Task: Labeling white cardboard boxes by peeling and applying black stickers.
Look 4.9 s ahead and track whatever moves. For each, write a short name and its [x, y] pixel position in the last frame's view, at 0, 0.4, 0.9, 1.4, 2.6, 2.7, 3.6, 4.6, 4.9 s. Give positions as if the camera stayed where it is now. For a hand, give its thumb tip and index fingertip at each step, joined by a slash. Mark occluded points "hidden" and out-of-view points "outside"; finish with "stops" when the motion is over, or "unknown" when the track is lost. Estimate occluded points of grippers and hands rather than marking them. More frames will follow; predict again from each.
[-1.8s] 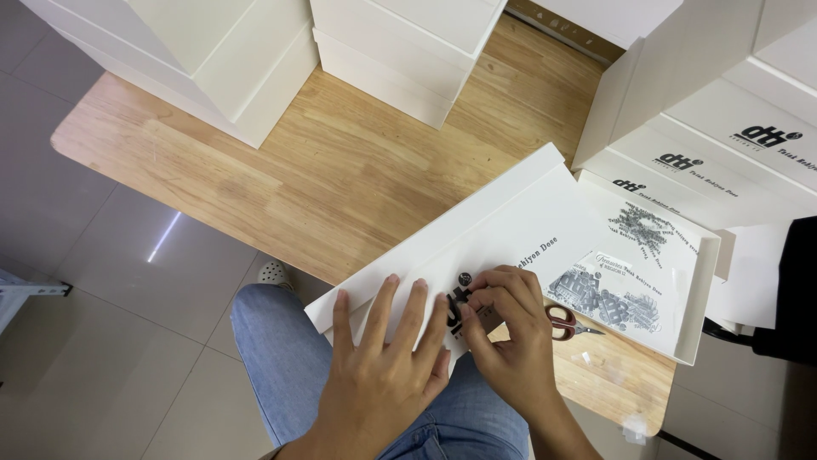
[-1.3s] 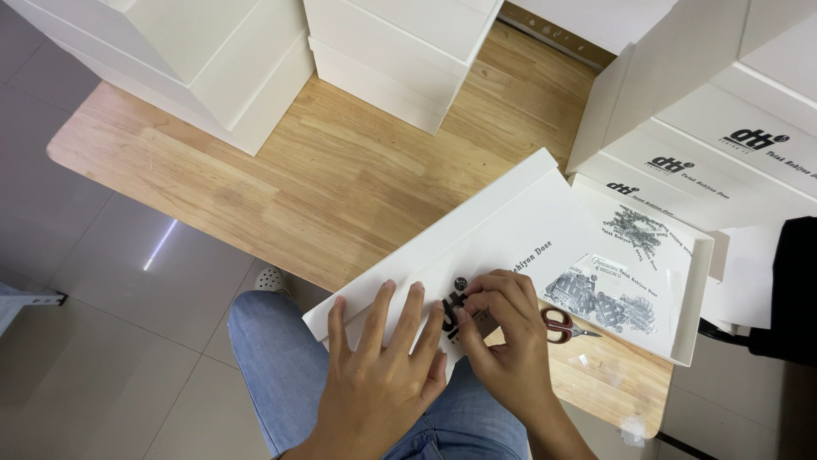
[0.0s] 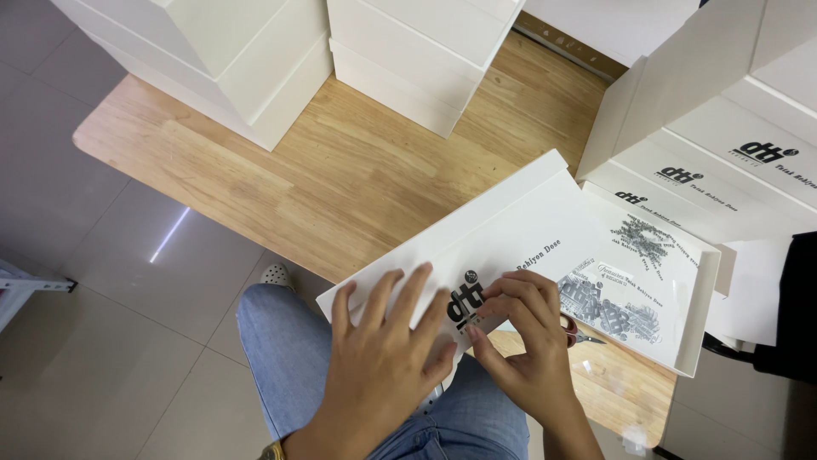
white cardboard box with black logo: [470, 266] [470, 263] [471, 271] [465, 271] [453, 265] [454, 265] [452, 266] [461, 272] [463, 272]
left hand: [450, 336]/[442, 291] [480, 370]/[425, 240] [471, 344]/[428, 252] [472, 344]/[429, 254] [468, 349]/[427, 253] [469, 350]/[427, 253] [470, 352]/[427, 254] [467, 343]/[426, 255] [464, 346]/[427, 255]
right hand: [468, 324]/[478, 317] [443, 321]/[468, 322] [452, 310]/[461, 320] [458, 309]/[469, 323] [463, 307]/[473, 326] [461, 309]/[472, 325] [456, 316]/[475, 325] [446, 325]/[464, 332] [455, 323]/[467, 331]

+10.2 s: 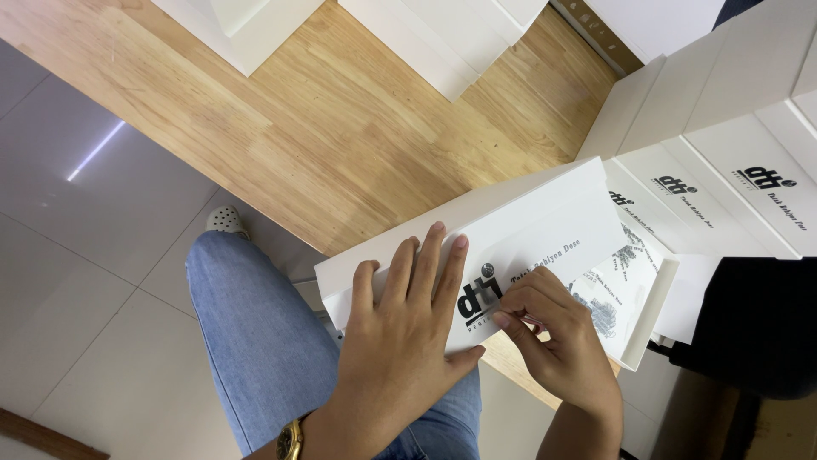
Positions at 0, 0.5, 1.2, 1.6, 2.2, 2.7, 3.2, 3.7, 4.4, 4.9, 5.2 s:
right hand: [497, 312]/[496, 319] [498, 312]/[496, 317] [499, 311]/[500, 318] [500, 311]/[500, 319] [500, 310]/[499, 317] [501, 309]/[500, 316] [502, 309]/[499, 316] [477, 298]/[492, 312] [493, 290]/[495, 307] stops

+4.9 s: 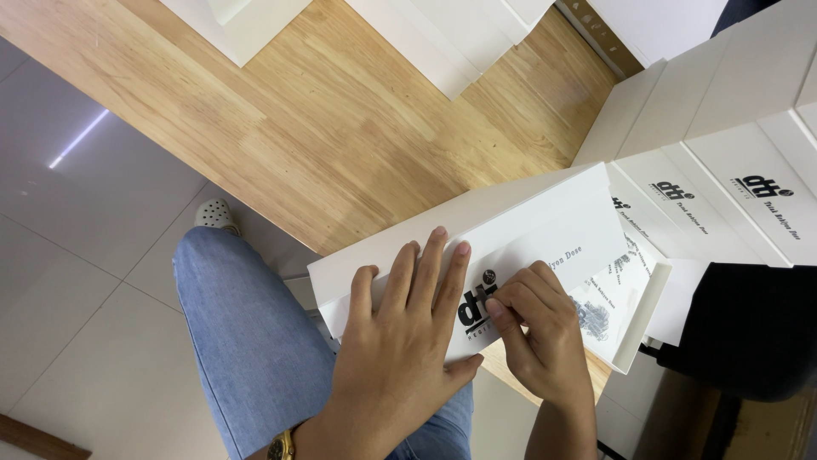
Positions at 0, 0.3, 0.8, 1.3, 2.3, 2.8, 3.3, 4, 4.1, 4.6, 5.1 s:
white cardboard box with black logo: [477, 258] [479, 258] [479, 256] [487, 261] [473, 265] [477, 262] [484, 276] [478, 269] [478, 267] [478, 262] [478, 259]
left hand: [474, 355]/[461, 245] [474, 353]/[463, 244] [477, 350]/[463, 243] [472, 347]/[459, 245] [461, 359]/[455, 252] [461, 356]/[458, 249] [502, 361]/[461, 249] [469, 356]/[458, 246] [472, 353]/[459, 246] stops

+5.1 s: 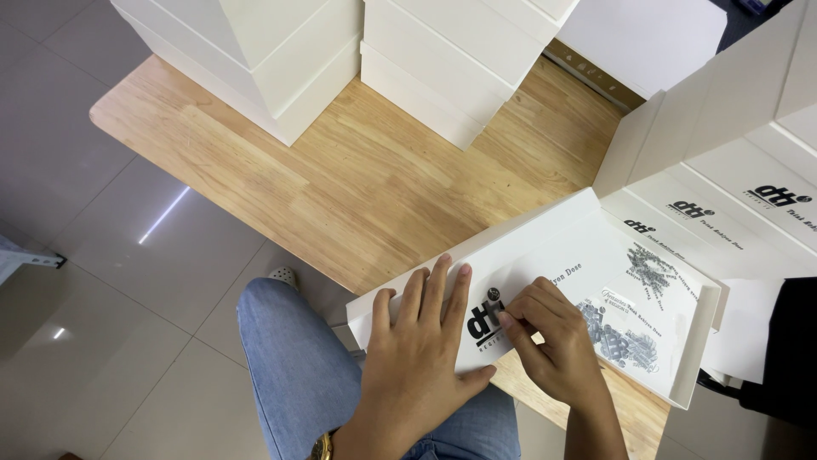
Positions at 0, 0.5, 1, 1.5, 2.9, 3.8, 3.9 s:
white cardboard box with black logo: [486, 281] [496, 285] [526, 279] [522, 277] [489, 280] stops
clear sticker transfer film: [502, 313] [508, 312] [518, 320] [518, 317] [506, 312] stops
left hand: [493, 363]/[463, 267] [491, 366]/[466, 267] [489, 346]/[464, 266] [493, 359]/[461, 265] [485, 365]/[465, 264] stops
right hand: [502, 312]/[506, 331] [503, 314]/[511, 327] [519, 316]/[524, 332] [518, 315]/[524, 328] [506, 309]/[510, 324] [510, 310]/[513, 328] [511, 309]/[515, 328]

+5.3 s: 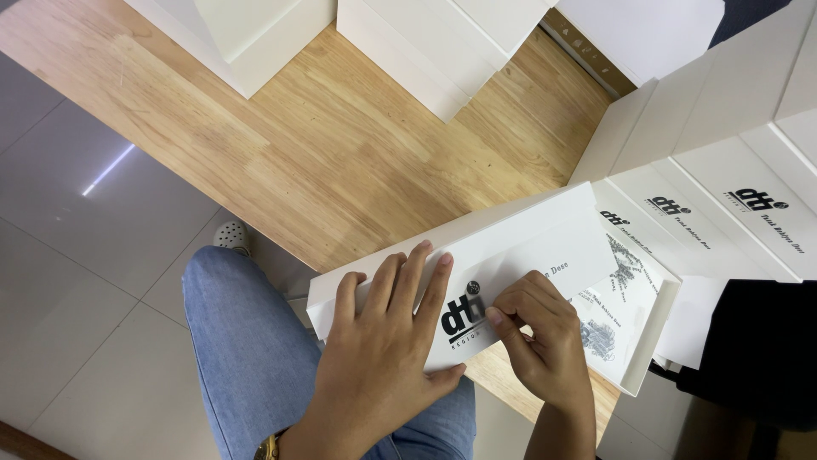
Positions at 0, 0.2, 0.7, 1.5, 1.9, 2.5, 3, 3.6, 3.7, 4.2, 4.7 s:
clear sticker transfer film: [489, 308] [488, 308] [491, 309] [493, 309] [493, 309] [494, 309] [497, 308] [498, 310] [499, 310] [497, 320] [478, 321]
right hand: [493, 306]/[496, 325] [493, 306]/[494, 325] [495, 307]/[498, 324] [496, 306]/[496, 323] [497, 306]/[500, 325] [500, 304]/[503, 324] [501, 305]/[504, 324] [502, 306]/[504, 321] [502, 305]/[504, 322] [494, 327]/[502, 326] [445, 335]/[488, 326]

